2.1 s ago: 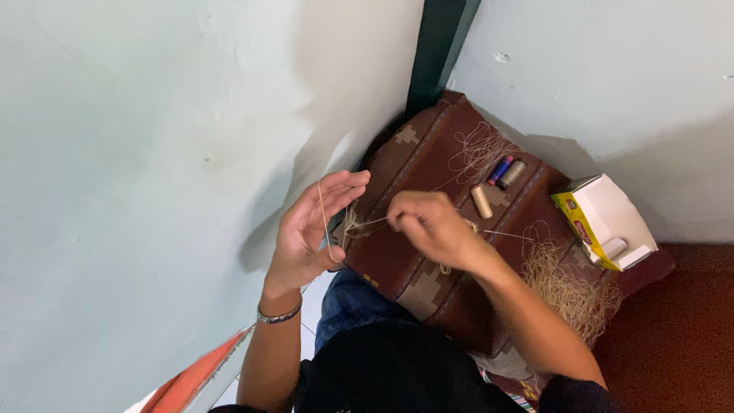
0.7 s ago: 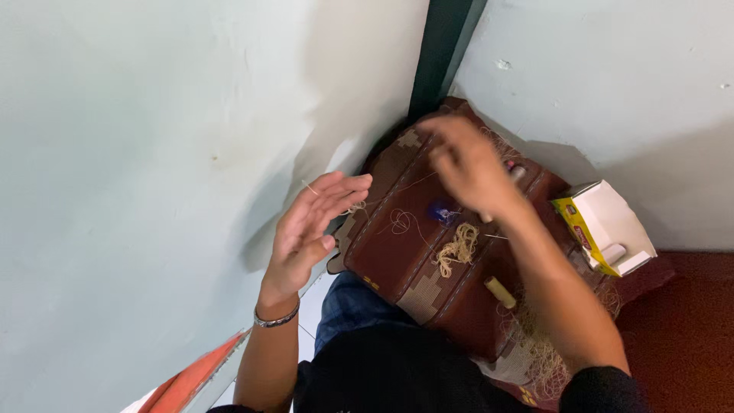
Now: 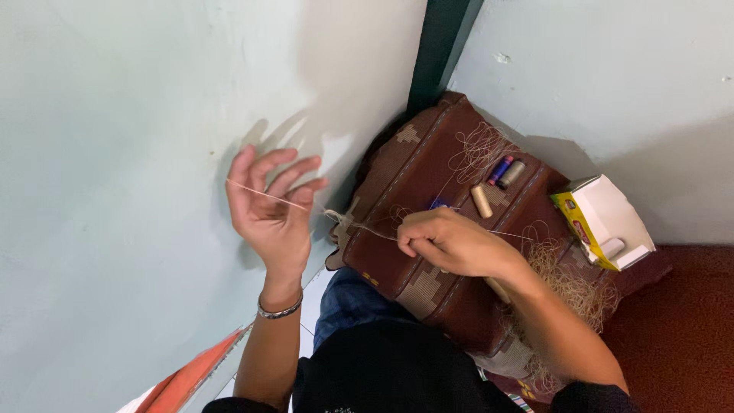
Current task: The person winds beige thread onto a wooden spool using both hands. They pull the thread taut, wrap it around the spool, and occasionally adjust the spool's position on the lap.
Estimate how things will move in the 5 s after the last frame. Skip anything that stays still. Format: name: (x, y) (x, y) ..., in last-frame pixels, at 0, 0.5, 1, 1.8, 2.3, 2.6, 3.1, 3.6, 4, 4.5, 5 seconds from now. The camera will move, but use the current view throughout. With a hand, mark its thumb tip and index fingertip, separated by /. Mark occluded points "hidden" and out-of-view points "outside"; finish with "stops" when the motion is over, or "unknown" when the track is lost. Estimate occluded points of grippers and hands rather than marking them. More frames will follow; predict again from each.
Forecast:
loose beige thread: (342, 219) (396, 157) (403, 200) (352, 239) (360, 231) (408, 160) (412, 202) (370, 227) (358, 241) (414, 201) (452, 181)
left hand: (307, 185)/(253, 146) (337, 259)/(343, 165) (360, 247)/(348, 172) (363, 256)/(355, 153) (356, 264)/(349, 157) (344, 273)/(342, 164) (331, 271)/(334, 164) (348, 270)/(351, 162) (349, 269)/(346, 162) (345, 277)/(338, 169) (320, 249)/(333, 173)
right hand: (412, 246)/(417, 250) (498, 134)/(504, 150) (568, 65)/(569, 71) (423, 196)/(401, 161) (458, 175)/(453, 193) (526, 115)/(522, 127) (556, 90)/(544, 97) (431, 188)/(400, 146) (401, 232)/(386, 240) (503, 134)/(499, 151) (547, 100)/(537, 108)

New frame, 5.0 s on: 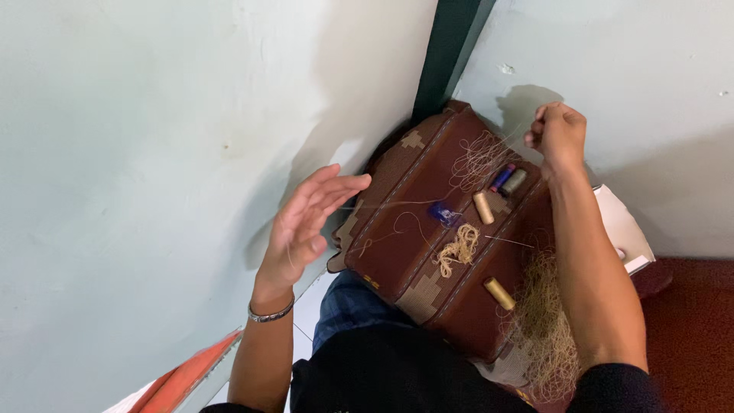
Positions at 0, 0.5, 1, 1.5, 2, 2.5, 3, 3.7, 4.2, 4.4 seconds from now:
loose beige thread: (453, 186) (477, 162) stops
left hand: (324, 240)/(339, 167) (357, 232)/(366, 237) (338, 208)/(336, 179) (340, 201)/(340, 193) (342, 201)/(336, 187) (373, 207)/(370, 189) (410, 212)/(408, 194) (436, 207)/(437, 188) (468, 187)/(472, 171) (479, 182)/(486, 165)
right hand: (549, 109)/(539, 117) (528, 82)/(513, 84) (497, 137)/(488, 95) (510, 152)/(509, 135) (513, 164)/(507, 167) (476, 210)/(495, 204) (482, 223)/(492, 211) (489, 228)/(498, 214) (527, 139)/(532, 139) (521, 123)/(523, 136)

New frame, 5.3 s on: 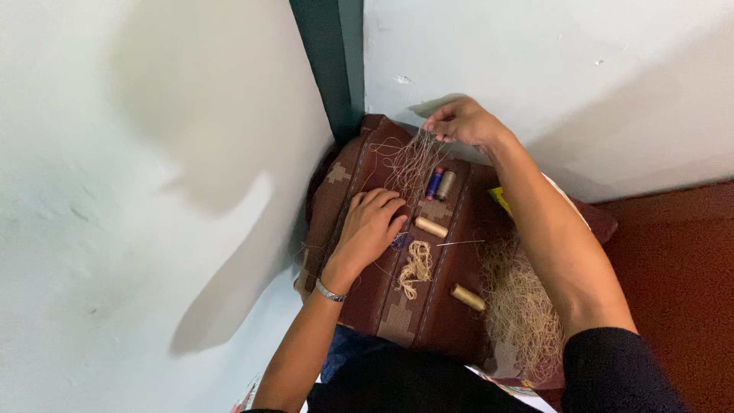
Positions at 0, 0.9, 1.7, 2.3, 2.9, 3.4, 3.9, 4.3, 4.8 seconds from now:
beige thread spool: (431, 227) (431, 227) (431, 227) (431, 227) (431, 227) (428, 230) (430, 229) (432, 229) (442, 205)
loose beige thread: (415, 158) (407, 167) (383, 178) (364, 201) (383, 208) (369, 206) (369, 210) (355, 217) (355, 221)
left hand: (404, 217)/(402, 201) (416, 151)/(417, 128) (384, 166)/(388, 156) (319, 195)/(322, 176) (395, 231)/(386, 211) (345, 219)/(340, 216) (365, 237)/(355, 225) (321, 235)/(314, 243) (324, 232)/(314, 214)
right hand: (431, 130)/(428, 129) (427, 130)/(425, 128) (384, 181)/(382, 174) (384, 237)/(379, 214) (430, 211)/(421, 200) (429, 229)/(429, 216) (422, 243)/(427, 226) (422, 242)/(430, 230) (437, 226)/(436, 215)

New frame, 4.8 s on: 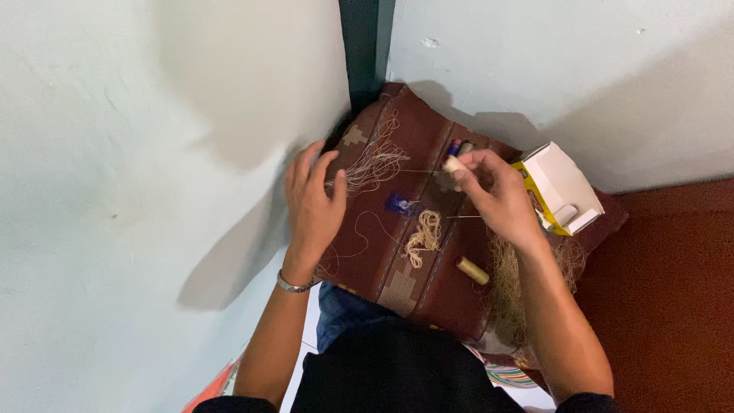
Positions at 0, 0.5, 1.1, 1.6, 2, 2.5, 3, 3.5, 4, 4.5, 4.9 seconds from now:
beige thread spool: (458, 170) (438, 150) (421, 196) (405, 234) (442, 182) (423, 237) (398, 275) (403, 252) (413, 222) (416, 265) (430, 266)
loose beige thread: (374, 162) (381, 178) (396, 152) (394, 167) (386, 171) (383, 179) (382, 183) stops
left hand: (342, 172)/(334, 153) (412, 174)/(416, 161) (408, 183)/(403, 180) (406, 204)/(401, 202) (409, 220)/(400, 216) (405, 238)/(400, 228) (400, 243)/(393, 238) (395, 250)/(389, 243) (398, 253)/(391, 248) (390, 250)/(388, 245) (370, 244)/(375, 234)
right hand: (456, 174)/(455, 165) (433, 160)/(436, 139) (427, 210)/(418, 188) (413, 246)/(410, 228) (438, 207)/(453, 191) (425, 267)/(434, 241) (408, 299)/(408, 275) (409, 272)/(408, 251) (415, 244)/(420, 225) (420, 290)/(418, 266) (437, 286)/(433, 267)

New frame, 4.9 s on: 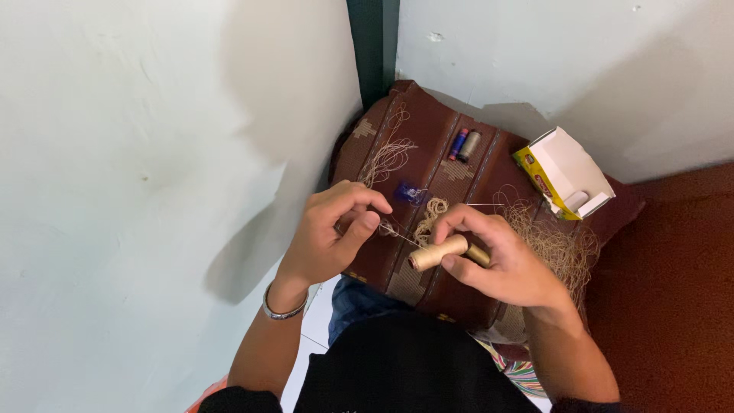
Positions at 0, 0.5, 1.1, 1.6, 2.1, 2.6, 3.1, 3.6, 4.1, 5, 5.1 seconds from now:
beige thread spool: (438, 252) (451, 252) (482, 259) (528, 240) (463, 221) (427, 213) (413, 228) (438, 218) (397, 304) (435, 221) (422, 221)
left hand: (379, 215)/(383, 209) (375, 211)/(372, 209) (357, 198)/(353, 202) (348, 186)/(343, 190) (355, 190)/(355, 159) (406, 226)/(417, 192) (396, 225)/(395, 227) (403, 240)/(401, 240) (391, 241)/(385, 241) (401, 257)/(397, 257) (399, 255)/(396, 256)
right hand: (445, 261)/(440, 243) (459, 259)/(451, 242) (493, 267)/(485, 247) (546, 251)/(536, 229) (469, 232)/(469, 213) (436, 221)/(435, 206) (408, 238)/(407, 223) (436, 237)/(447, 217) (408, 313)/(401, 289) (433, 237)/(443, 216) (424, 236)/(430, 214)

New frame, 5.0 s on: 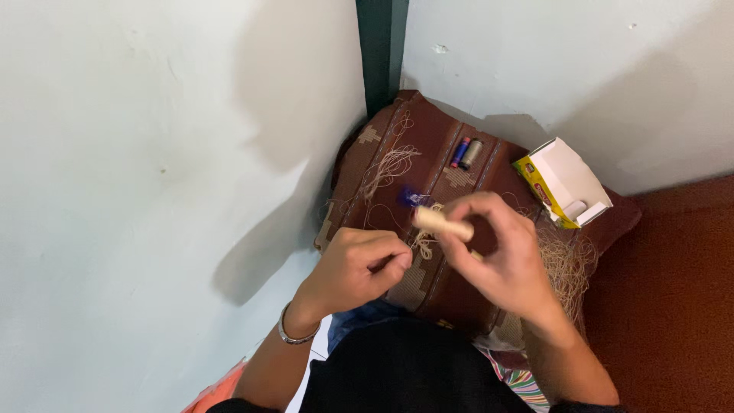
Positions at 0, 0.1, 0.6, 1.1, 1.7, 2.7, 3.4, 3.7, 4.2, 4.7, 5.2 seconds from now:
beige thread spool: (443, 225) (430, 224) (432, 264) (399, 269) (432, 213) (397, 293) (395, 308) (417, 249) (406, 300) (398, 288) (411, 250)
loose beige thread: (389, 169) (392, 168) (387, 172) (388, 173) (388, 173) (384, 178) (384, 193) (379, 197) (366, 213) (364, 205) (363, 214)
left hand: (408, 259)/(404, 259) (407, 257)/(404, 258) (405, 256)/(401, 250) (394, 236)/(389, 239) (411, 260)/(404, 259) (398, 250)/(393, 252) (395, 261)/(388, 263) (401, 269)/(404, 260) (391, 258)/(385, 259) (392, 251)/(386, 254) (397, 258)/(395, 262)
right hand: (441, 240)/(451, 219) (431, 239)/(437, 218) (434, 281)/(438, 254) (402, 280)/(402, 259) (433, 229)/(443, 209) (405, 305)/(403, 284) (404, 322)/(402, 298) (420, 269)/(424, 243) (415, 313)/(409, 288) (408, 299)/(406, 276) (413, 265)/(414, 241)

